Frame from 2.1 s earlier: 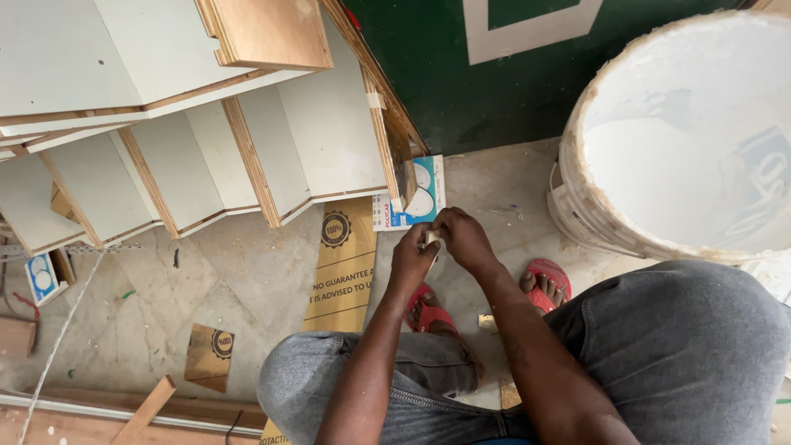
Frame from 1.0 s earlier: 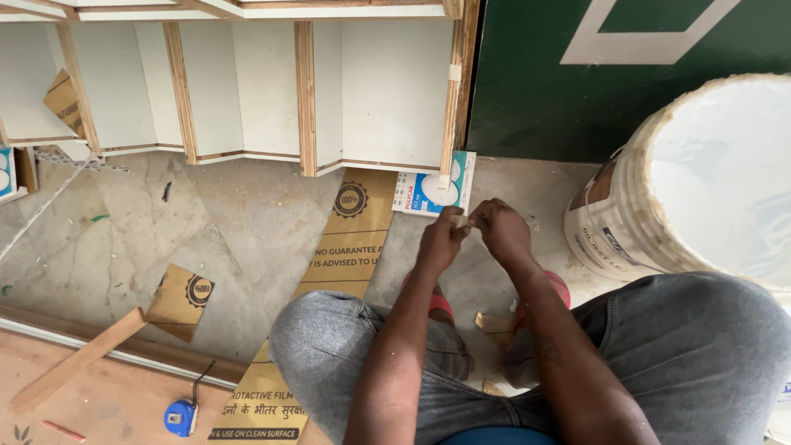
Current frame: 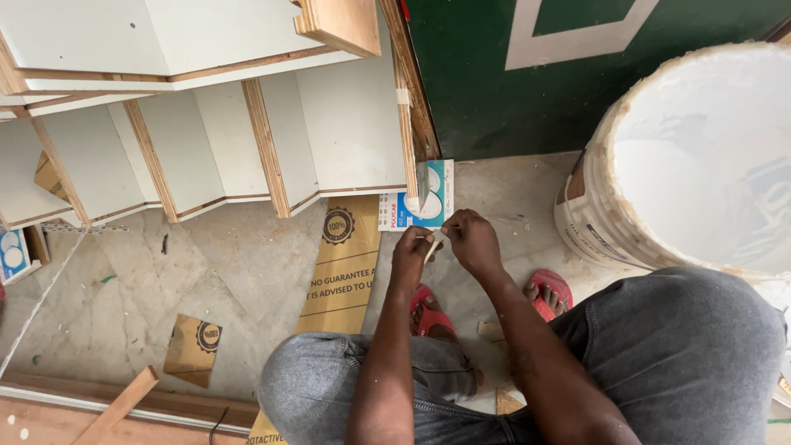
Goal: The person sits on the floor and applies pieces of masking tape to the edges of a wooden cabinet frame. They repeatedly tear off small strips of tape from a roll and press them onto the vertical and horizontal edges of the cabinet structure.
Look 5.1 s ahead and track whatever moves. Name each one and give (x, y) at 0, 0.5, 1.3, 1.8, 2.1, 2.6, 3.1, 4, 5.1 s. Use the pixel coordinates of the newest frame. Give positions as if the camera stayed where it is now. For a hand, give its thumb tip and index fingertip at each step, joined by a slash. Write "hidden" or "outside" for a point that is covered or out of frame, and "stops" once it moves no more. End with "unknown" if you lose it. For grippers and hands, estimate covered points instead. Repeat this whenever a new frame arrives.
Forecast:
masking tape roll: (431, 248) (427, 257) (405, 236) (400, 233) (395, 224) (393, 221) (389, 221) (377, 204) (372, 196)
torn strip of masking tape: hidden hidden (422, 222) (422, 217) (422, 214) (421, 211) (418, 209) (415, 205) (412, 203)
left hand: (431, 237)/(432, 236) (412, 239)/(412, 237) (428, 231)/(418, 224) (419, 225)/(413, 222) (418, 225)/(414, 223) (416, 224)/(413, 222) (415, 220)/(411, 219) (402, 210)/(402, 206) (395, 202)/(396, 197)
right hand: (447, 229)/(449, 227) (449, 227)/(448, 227) (434, 218)/(431, 213) (433, 213)/(430, 207) (433, 208)/(428, 201) (431, 206)/(426, 198) (429, 202)/(425, 194) (427, 197)/(427, 192) (423, 200)/(423, 197)

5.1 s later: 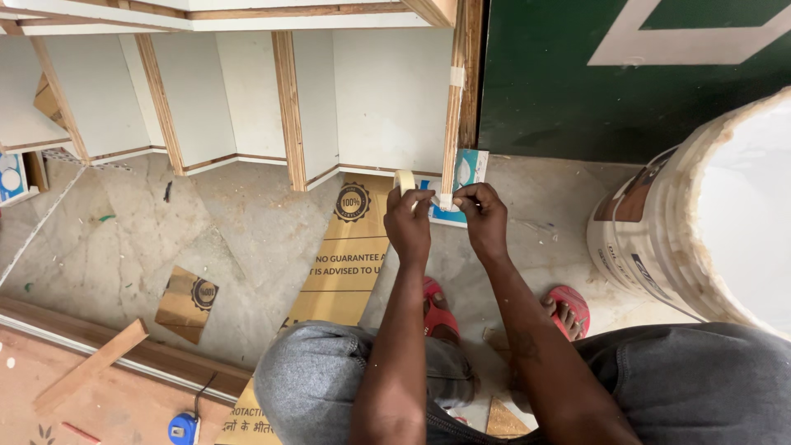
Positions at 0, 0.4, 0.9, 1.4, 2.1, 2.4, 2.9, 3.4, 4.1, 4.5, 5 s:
masking tape roll: (404, 187) (413, 181) (410, 193) (416, 203) (414, 206) (405, 209) (428, 164) (433, 121) (430, 79) (425, 63) (428, 53)
left hand: (427, 198)/(430, 193) (433, 197)/(434, 191) (432, 195)/(429, 191) (447, 223)/(438, 198) (448, 206)/(437, 205) (425, 211)/(425, 207) (465, 179)/(452, 161) (472, 144)/(457, 125) (477, 104)/(452, 78) (469, 81)/(447, 78) (471, 70)/(453, 75)
right hand: (457, 200)/(459, 198) (456, 198)/(466, 191) (462, 217)/(461, 202) (460, 231)/(459, 191) (465, 236)/(468, 199) (469, 220)/(462, 188) (469, 150)/(469, 141) (476, 131)/(473, 113) (471, 119)/(476, 90) (478, 129)/(477, 83) (471, 128)/(476, 82)

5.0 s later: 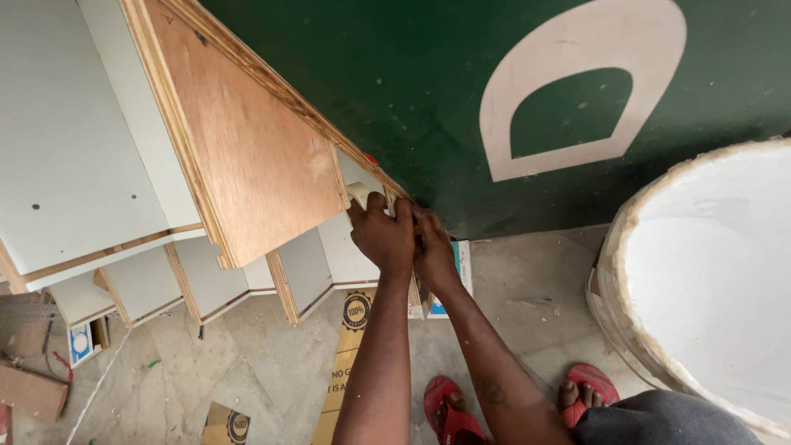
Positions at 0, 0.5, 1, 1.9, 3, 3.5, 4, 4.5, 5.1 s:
masking tape roll: (358, 195) (370, 215) (364, 207) (370, 202) (387, 331) (381, 285) (383, 269) stops
left hand: (399, 199)/(386, 205) (395, 221)/(391, 214) (407, 212)/(386, 206) (411, 209)/(393, 208) (371, 308)/(364, 297) (415, 294)/(398, 279) (414, 278)/(402, 270) stops
right hand: (417, 240)/(409, 203) (417, 236)/(403, 198) (440, 239)/(439, 218) (437, 244)/(428, 231) (452, 287)/(444, 278) (442, 259)/(432, 256) (434, 249)/(430, 244) (433, 246)/(428, 241) (432, 247)/(428, 224)

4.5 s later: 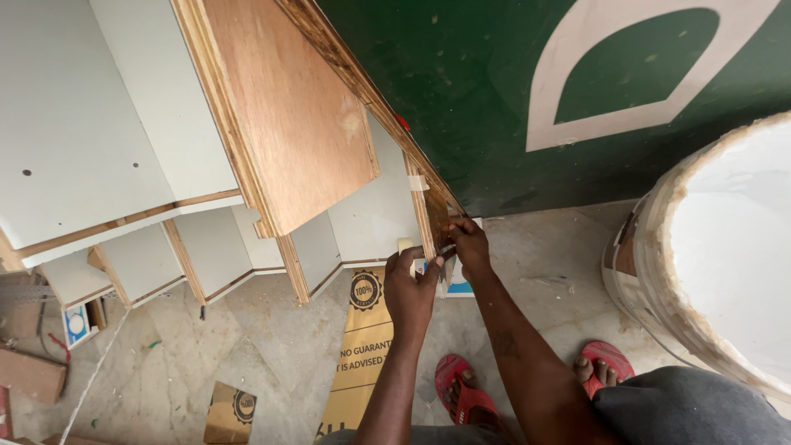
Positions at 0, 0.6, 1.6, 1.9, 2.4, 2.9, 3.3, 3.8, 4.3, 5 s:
masking tape roll: (407, 250) (406, 247) (408, 252) (408, 251) (398, 238) (385, 179) (383, 173) (381, 172) (388, 187) (391, 202)
left hand: (440, 260)/(427, 253) (437, 255)/(426, 250) (439, 260)/(428, 257) (438, 258)/(428, 256) (448, 246)/(419, 240) (428, 182)/(409, 180) (425, 175)/(409, 179) (424, 174)/(407, 179) (424, 188)/(409, 196) (428, 204)/(412, 211)
right hand: (451, 227)/(445, 222) (451, 228)/(446, 204) (462, 252)/(452, 248) (462, 251)/(451, 247) (454, 243)/(448, 235) (451, 228)/(442, 204) (448, 231)/(439, 204) (445, 228)/(438, 205) (450, 251)/(441, 244) (457, 254)/(445, 249)

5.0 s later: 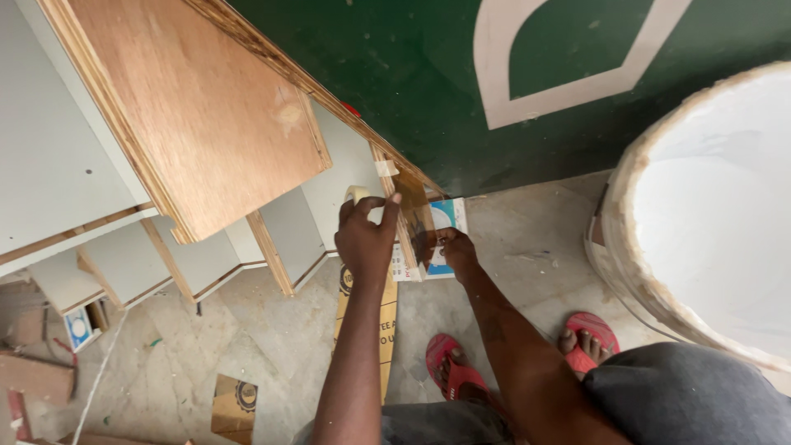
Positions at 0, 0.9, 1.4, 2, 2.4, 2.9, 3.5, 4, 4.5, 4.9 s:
masking tape roll: (358, 198) (394, 285) (479, 323) (494, 360) (478, 376) (472, 398) (433, 366) (431, 337) (421, 321) (430, 313)
torn strip of masking tape: hidden hidden hidden hidden hidden (450, 400) (446, 386) (434, 379) (424, 368) (435, 390)
left hand: (396, 197)/(382, 205) (374, 293)/(360, 266) (445, 364)/(444, 303) outside/(454, 377) outside/(440, 399) outside/(437, 379) (433, 411)/(442, 366) (412, 385)/(428, 352) (403, 360)/(415, 326) (397, 334)/(407, 309)
right hand: (444, 242)/(432, 238) outside outside outside outside (460, 373)/(476, 373) (459, 388)/(473, 351) (451, 387)/(460, 369) (443, 387)/(457, 386) (466, 377)/(473, 387)

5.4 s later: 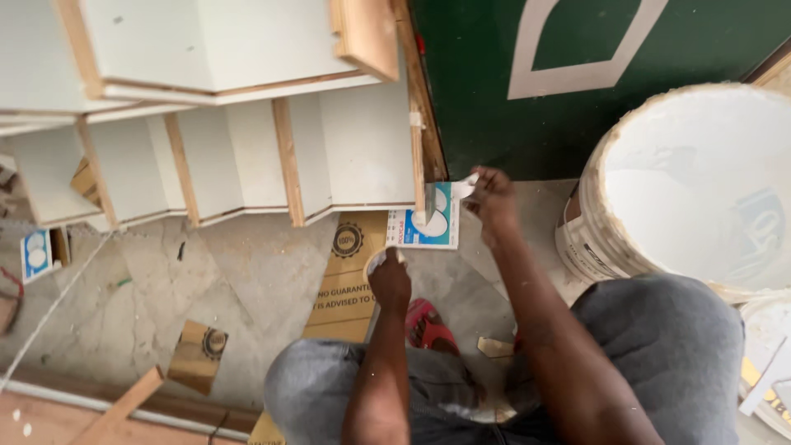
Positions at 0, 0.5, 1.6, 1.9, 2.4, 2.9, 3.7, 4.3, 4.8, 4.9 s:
masking tape roll: (381, 266) (407, 291) stops
torn strip of masking tape: (463, 188) (453, 193) (441, 207) (445, 207) (444, 204) (447, 202) hidden hidden hidden hidden
left hand: (404, 264)/(393, 250) (453, 220)/(457, 207) (446, 186)/(448, 187) (447, 186)/(449, 186) (448, 187)/(451, 186) (445, 188)/(448, 187) (452, 185)/(449, 187) (441, 193)/(439, 197) stops
right hand: (469, 186)/(472, 171) (459, 196)/(462, 185) (438, 208)/(438, 203) (440, 202)/(434, 199) (428, 203)/(428, 204) (437, 205)/(430, 208) (436, 206)/(425, 208) (435, 200)/(424, 202) stops

